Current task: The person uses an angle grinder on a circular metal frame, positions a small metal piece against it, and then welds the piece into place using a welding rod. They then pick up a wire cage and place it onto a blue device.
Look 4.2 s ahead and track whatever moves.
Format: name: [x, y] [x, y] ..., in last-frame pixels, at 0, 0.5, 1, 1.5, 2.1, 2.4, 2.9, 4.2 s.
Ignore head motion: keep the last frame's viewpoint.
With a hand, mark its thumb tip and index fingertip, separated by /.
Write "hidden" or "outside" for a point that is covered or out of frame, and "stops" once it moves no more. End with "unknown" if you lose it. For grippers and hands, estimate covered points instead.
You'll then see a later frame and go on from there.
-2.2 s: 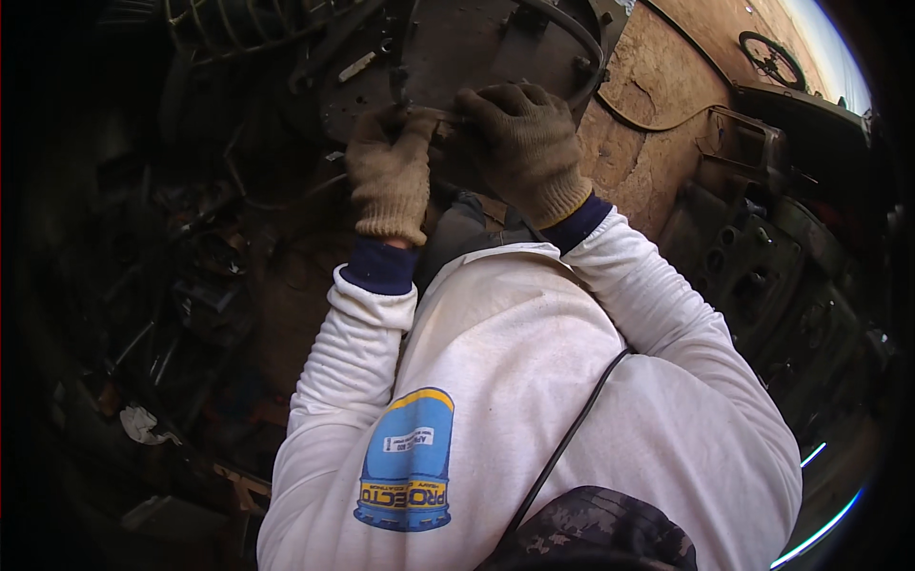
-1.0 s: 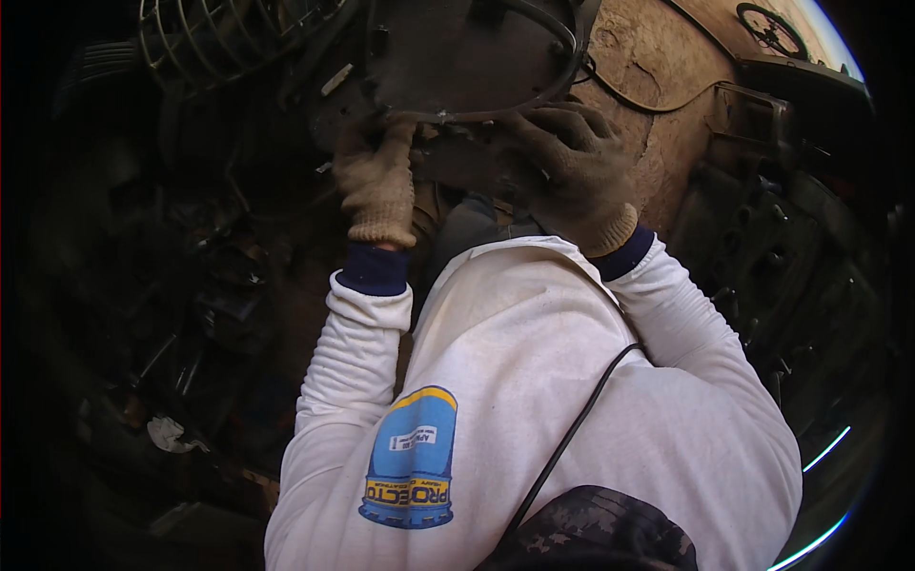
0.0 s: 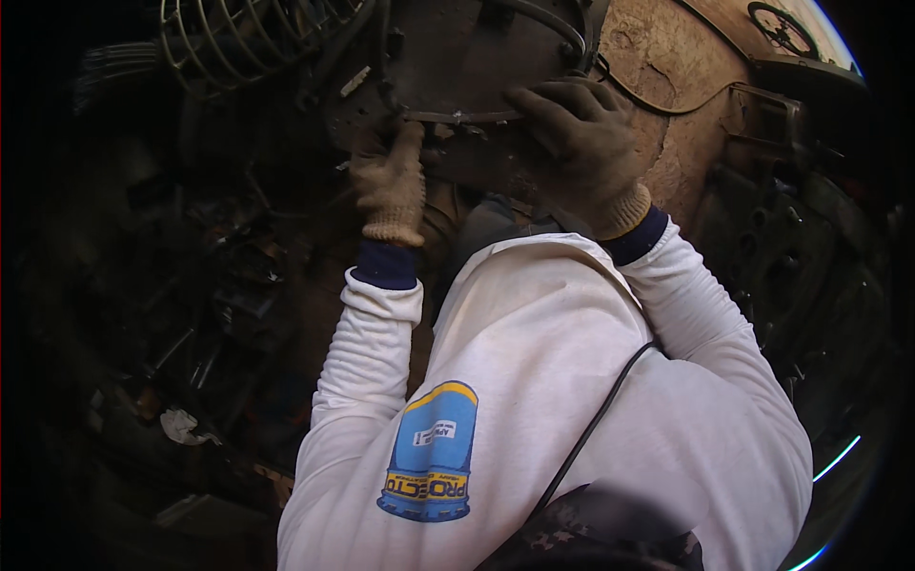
left hand: [415, 123]/[416, 116] [415, 127]/[414, 117] [418, 123]/[411, 111] [428, 117]/[422, 115] [421, 114]/[396, 101] [421, 112]/[393, 90] [419, 109]/[393, 85] [422, 111]/[400, 88]
right hand: [517, 134]/[518, 93] [573, 146]/[574, 115] [453, 135]/[457, 110] [457, 128]/[457, 109] [446, 134]/[457, 112] [452, 130]/[457, 112] [483, 140]/[485, 88] [557, 141]/[569, 95]

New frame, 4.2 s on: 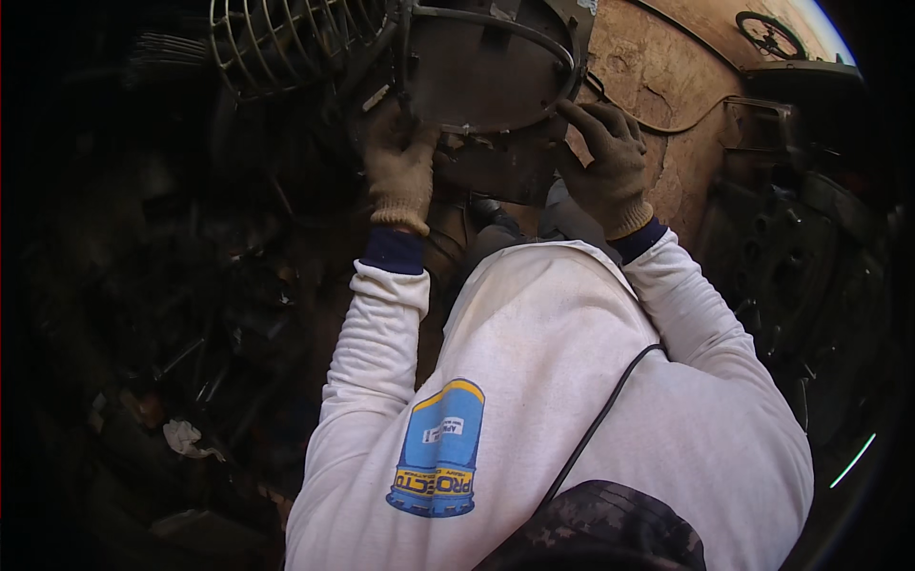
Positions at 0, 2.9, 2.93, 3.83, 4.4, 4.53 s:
welding electrode holder with rod: hidden [601, 263] [598, 263] [567, 262] stops
right hand: [556, 150]/[564, 105] [599, 275]/[605, 245] [596, 277]/[601, 246] [578, 274]/[580, 243] stops

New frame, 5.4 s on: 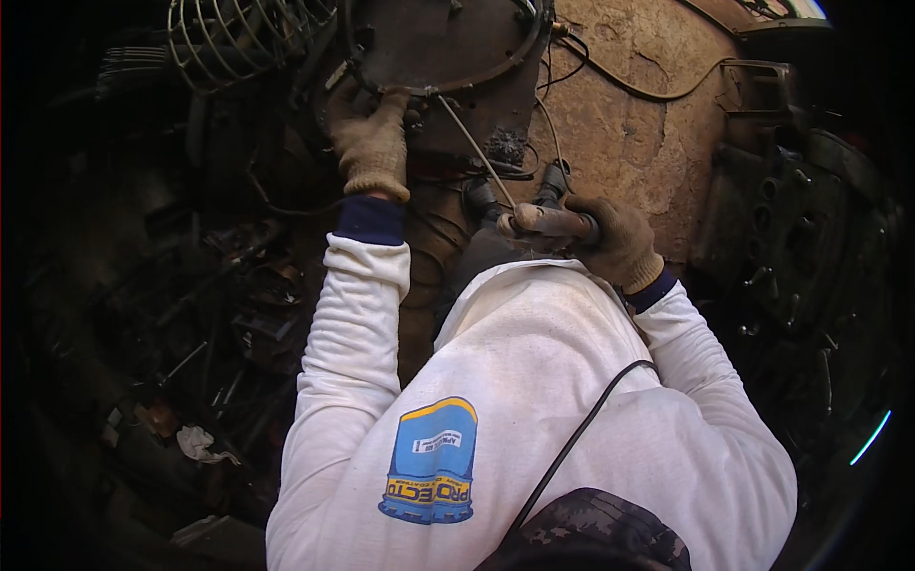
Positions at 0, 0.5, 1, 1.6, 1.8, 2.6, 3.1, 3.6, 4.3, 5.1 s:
left hand: [402, 87]/[374, 76] [399, 85]/[400, 89] [398, 93]/[394, 84] [395, 98]/[397, 82] stops

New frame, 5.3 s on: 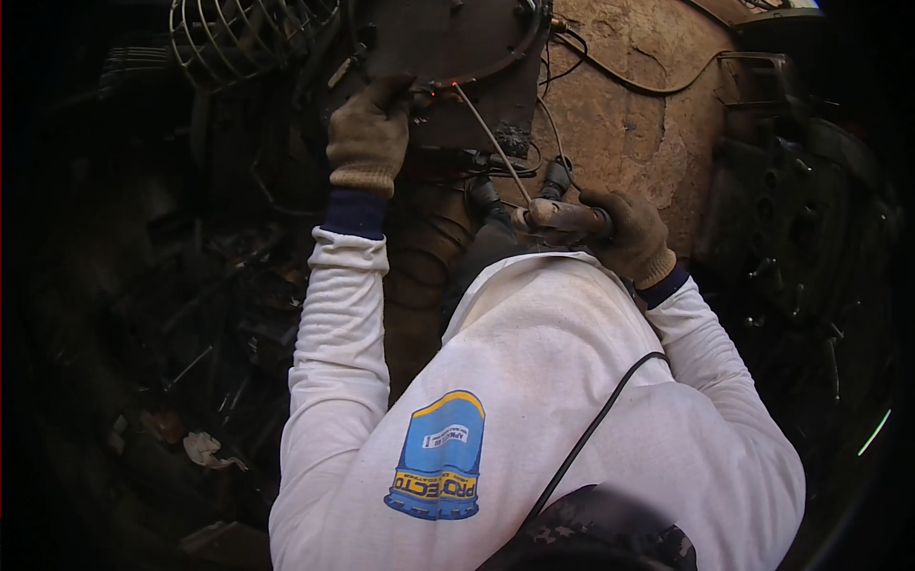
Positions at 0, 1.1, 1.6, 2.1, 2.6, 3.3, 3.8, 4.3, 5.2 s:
welding electrode holder with rod: [568, 217] [629, 182] [708, 106] outside hidden hidden hidden hidden hidden
left hand: [405, 93]/[403, 75] [393, 87]/[399, 95] [390, 88]/[398, 94] [366, 139]/[363, 137] [408, 201]/[406, 198] [508, 252]/[515, 260] [629, 259]/[617, 261] [587, 220]/[580, 223] [584, 220]/[584, 219]
right hand: [584, 228]/[584, 195] [614, 204]/[625, 180] [674, 138]/[688, 117] [712, 21]/[705, 10] unknown

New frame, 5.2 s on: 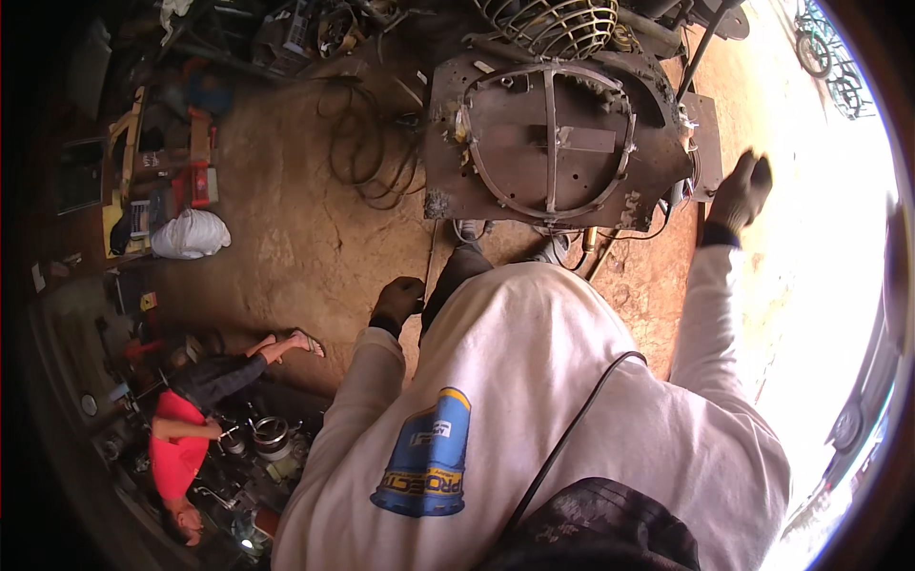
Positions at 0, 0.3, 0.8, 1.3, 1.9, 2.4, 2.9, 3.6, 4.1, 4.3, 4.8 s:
brass-colored wire cage: [548, 17] [548, 17] [548, 17] [548, 17] [548, 17] [548, 17] [548, 17] [548, 17] outside [588, 15] [594, 9]
left hand: [420, 285]/[423, 285] [409, 212]/[411, 210] [467, 194]/[475, 200] [462, 183]/[471, 189] [423, 163]/[427, 164] [444, 231]/[452, 201] [432, 198]/[435, 178] [461, 50]/[467, 42] [572, 1]/outside outside outside
right hand: [749, 147]/[753, 153] [683, 248]/[696, 248] [587, 305]/[601, 304] [560, 346]/[554, 355] [578, 295]/[576, 302] [591, 302]/[589, 308] [587, 293]/[581, 300] [557, 323]/[549, 328] [495, 336]/[490, 336] [485, 333]/[479, 337] [499, 325]/[493, 322]

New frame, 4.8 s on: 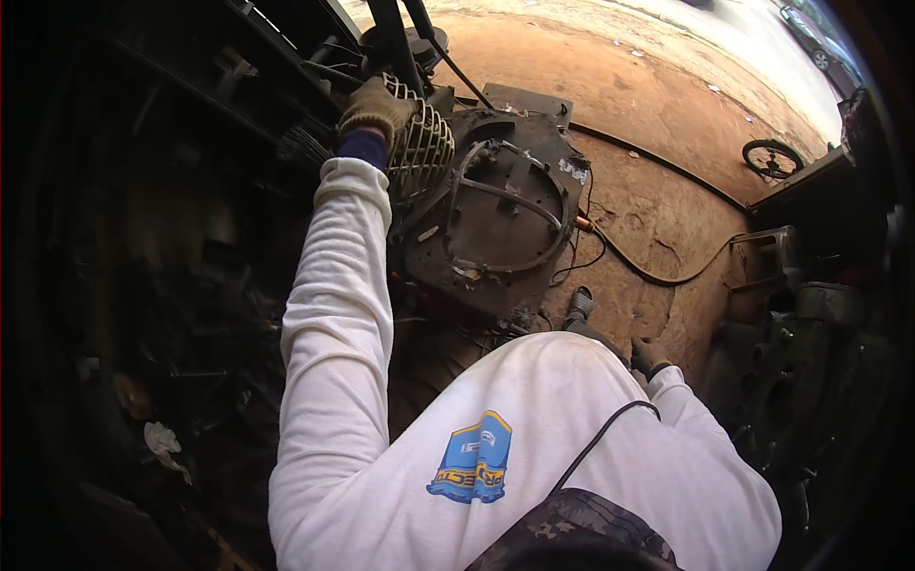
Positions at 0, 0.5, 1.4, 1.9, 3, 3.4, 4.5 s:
brass-colored wire cage: [406, 138] [356, 185] [464, 339] stops
left hand: [407, 104]/[379, 87] [279, 158]/[275, 119] [415, 331]/[403, 312] [419, 332]/[401, 310] [447, 334]/[407, 319] [440, 335]/[404, 317] [436, 338]/[405, 316]
right hand: [631, 335]/[626, 341] [603, 299]/[594, 293] [536, 337]/[532, 342] [538, 343]/[538, 341] [543, 340]/[542, 340] [540, 338]/[541, 341] [545, 330]/[537, 338]

